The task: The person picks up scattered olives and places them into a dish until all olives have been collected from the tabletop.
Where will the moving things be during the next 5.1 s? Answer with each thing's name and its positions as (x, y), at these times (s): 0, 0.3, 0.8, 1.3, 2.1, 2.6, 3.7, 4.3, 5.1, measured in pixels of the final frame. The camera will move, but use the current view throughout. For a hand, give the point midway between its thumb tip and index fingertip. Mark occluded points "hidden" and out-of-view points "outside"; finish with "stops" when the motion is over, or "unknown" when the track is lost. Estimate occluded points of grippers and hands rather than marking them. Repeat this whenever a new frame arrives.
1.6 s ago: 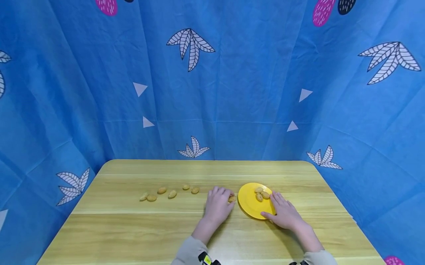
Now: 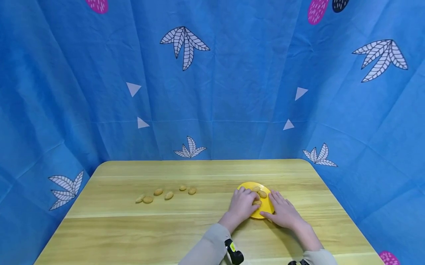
left hand: (260, 201) (262, 201) (264, 199) (263, 198) (251, 195) (239, 190) (208, 187) (198, 187) (195, 189)

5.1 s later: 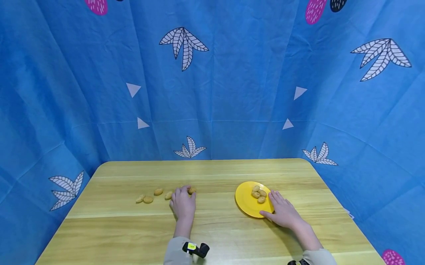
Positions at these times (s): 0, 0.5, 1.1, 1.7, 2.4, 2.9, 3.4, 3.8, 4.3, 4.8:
yellow-brown olive: (191, 191) (192, 190) (198, 188) (211, 188) (235, 192) (248, 197) (253, 200) stops
left hand: (195, 189) (196, 189) (202, 188) (214, 187) (237, 191) (250, 196) (254, 199) (254, 197) (253, 198) (240, 193)

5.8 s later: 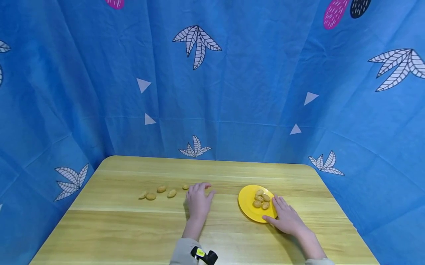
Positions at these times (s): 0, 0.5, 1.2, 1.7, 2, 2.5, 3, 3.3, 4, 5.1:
yellow-brown olive: (172, 194) (172, 194) (172, 194) (172, 193) (172, 193) (175, 191) (187, 189) (197, 188) (229, 194) (255, 207)
left hand: (215, 188) (198, 185) (179, 188) (177, 190) (176, 191) (178, 189) (190, 187) (201, 187) (232, 193) (258, 206)

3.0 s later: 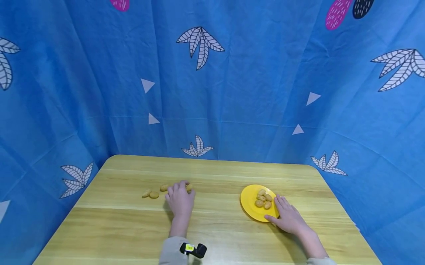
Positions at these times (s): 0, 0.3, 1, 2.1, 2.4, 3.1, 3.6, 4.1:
yellow-brown olive: (189, 188) (200, 187) (231, 193) (257, 206) (259, 208) (261, 208) stops
left hand: (193, 186) (204, 186) (234, 192) (260, 205) (262, 206) (264, 207) (264, 206) (260, 204)

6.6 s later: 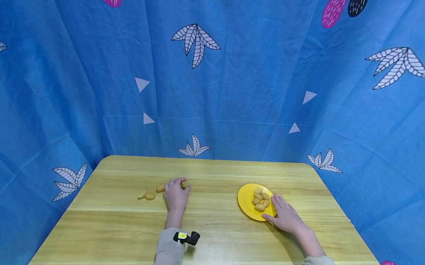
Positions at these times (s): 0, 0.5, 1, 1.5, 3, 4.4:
yellow-brown olive: (184, 185) (185, 185) (187, 185) (194, 183) (239, 197) (251, 204)
left hand: (191, 182) (190, 184) (191, 184) (198, 182) (241, 197) (253, 203)

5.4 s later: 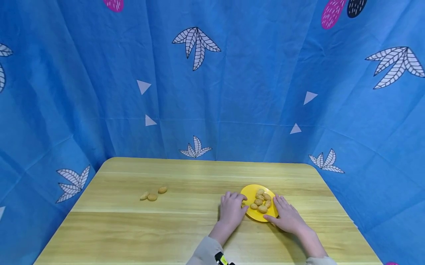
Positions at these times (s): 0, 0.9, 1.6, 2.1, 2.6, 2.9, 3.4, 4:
left hand: (249, 202) (219, 186) (197, 182) (182, 182) (168, 184) stops

